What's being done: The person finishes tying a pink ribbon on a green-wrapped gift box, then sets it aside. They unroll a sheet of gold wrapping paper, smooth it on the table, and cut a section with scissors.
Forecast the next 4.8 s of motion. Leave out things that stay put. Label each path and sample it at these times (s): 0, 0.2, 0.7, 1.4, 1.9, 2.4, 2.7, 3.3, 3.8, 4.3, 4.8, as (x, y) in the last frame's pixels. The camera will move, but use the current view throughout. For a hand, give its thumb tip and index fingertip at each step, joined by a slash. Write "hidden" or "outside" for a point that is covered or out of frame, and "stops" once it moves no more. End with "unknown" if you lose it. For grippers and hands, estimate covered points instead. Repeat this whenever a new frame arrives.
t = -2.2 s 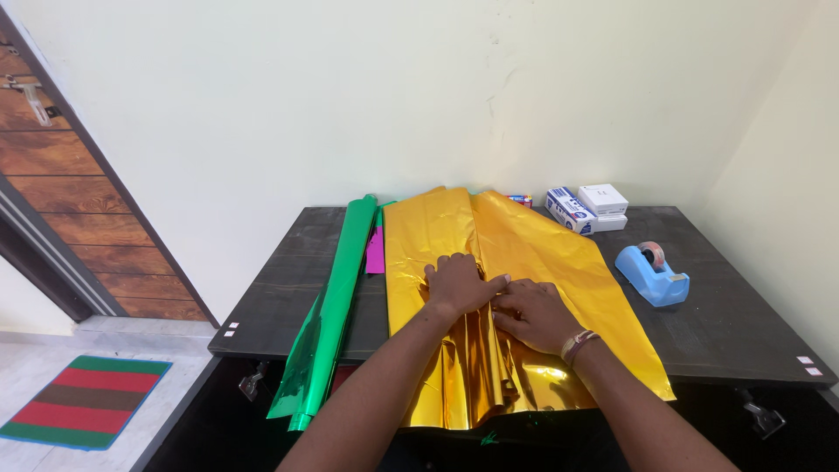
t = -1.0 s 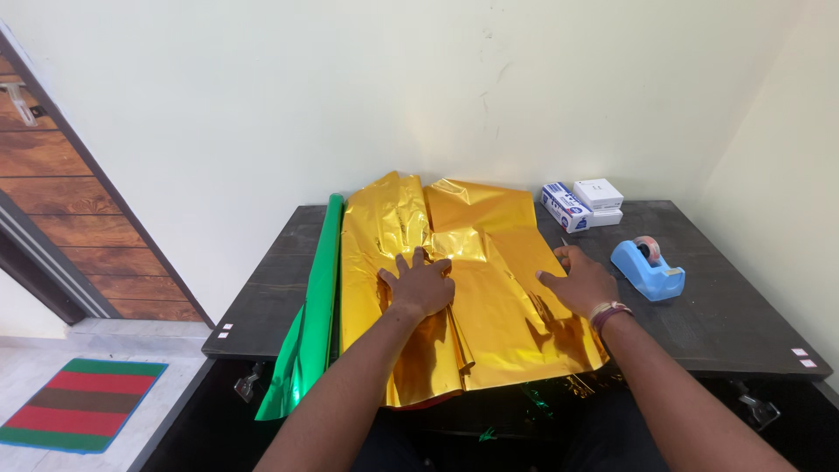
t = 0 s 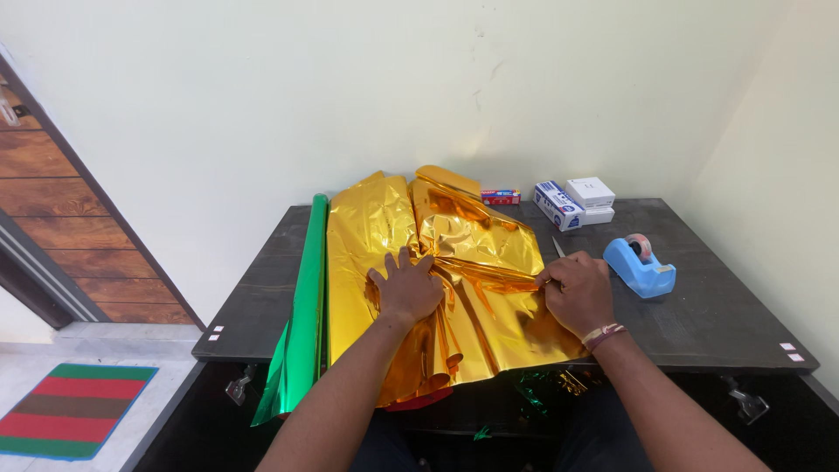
gold wrapping paper sheet: (443, 282) (442, 282) (440, 284) (423, 279) stops
blue-handled scissors: (562, 256) (562, 256) (562, 256) (567, 262) (586, 269) (595, 277) (582, 256) (550, 277) (548, 297) (555, 313) (550, 315)
left hand: (434, 279)/(429, 257) (433, 278)/(429, 256) (455, 292)/(436, 282) (443, 269)/(412, 254) (444, 273)/(449, 274) (444, 293)/(446, 290) (463, 300)/(451, 278) (468, 275)/(458, 252) (488, 308)/(467, 273) (475, 295)/(473, 290) (476, 290)/(474, 284)
right hand: (548, 282)/(541, 285) (551, 283)/(544, 283) (557, 280)/(553, 266) (559, 274)/(562, 274) (584, 282)/(594, 272) (600, 285)/(615, 297) (587, 268)/(593, 270) (564, 287)/(558, 287) (563, 303)/(563, 312) (567, 313)/(578, 333) (559, 316)/(570, 338)

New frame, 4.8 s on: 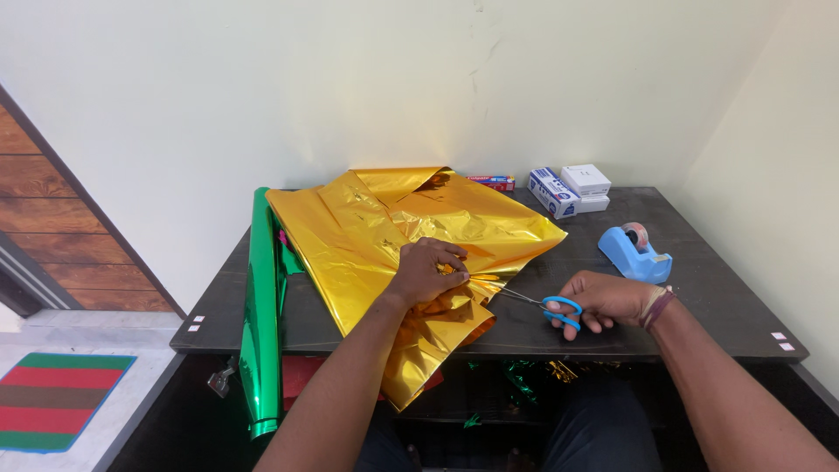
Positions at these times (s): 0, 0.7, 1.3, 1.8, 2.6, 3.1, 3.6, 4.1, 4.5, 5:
blue-handled scissors: (541, 304) (524, 310) (523, 308) (521, 304) (514, 304) (509, 302) (506, 299) (509, 299) (500, 295) (491, 292)
left hand: (466, 279)/(463, 273) (454, 271)/(459, 266) (450, 267)/(453, 263) (447, 264)/(450, 260) (442, 264)/(446, 254) (441, 265)/(444, 252) (440, 265)/(443, 251) (439, 264)/(442, 248) stops
right hand: (549, 305)/(560, 327) (532, 314)/(543, 334) (528, 314)/(542, 334) (526, 312)/(540, 330) (521, 312)/(538, 327) (511, 308)/(534, 323) (509, 307)/(533, 321) (513, 309)/(533, 318) (502, 304)/(524, 315) (490, 298)/(517, 313)

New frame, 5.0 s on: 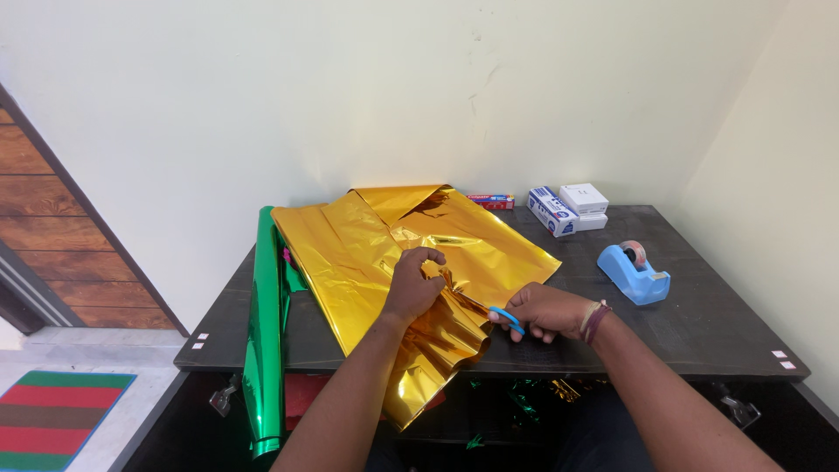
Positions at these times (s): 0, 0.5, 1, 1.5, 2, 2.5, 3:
blue-handled scissors: (490, 309) (491, 310) (481, 305) (470, 299) (475, 300) (468, 297) (458, 291)
left hand: (439, 280)/(441, 262) (439, 280)/(441, 262) (438, 281)/(439, 259) (434, 278)/(430, 246) (433, 277)/(428, 242) (433, 276)/(426, 242) (434, 272)/(427, 234)
right hand: (490, 316)/(516, 331) (494, 320)/(505, 332) (481, 314)/(504, 326) (470, 307)/(488, 322) (474, 308)/(489, 323) (465, 305)/(492, 317) (456, 299)/(481, 309)

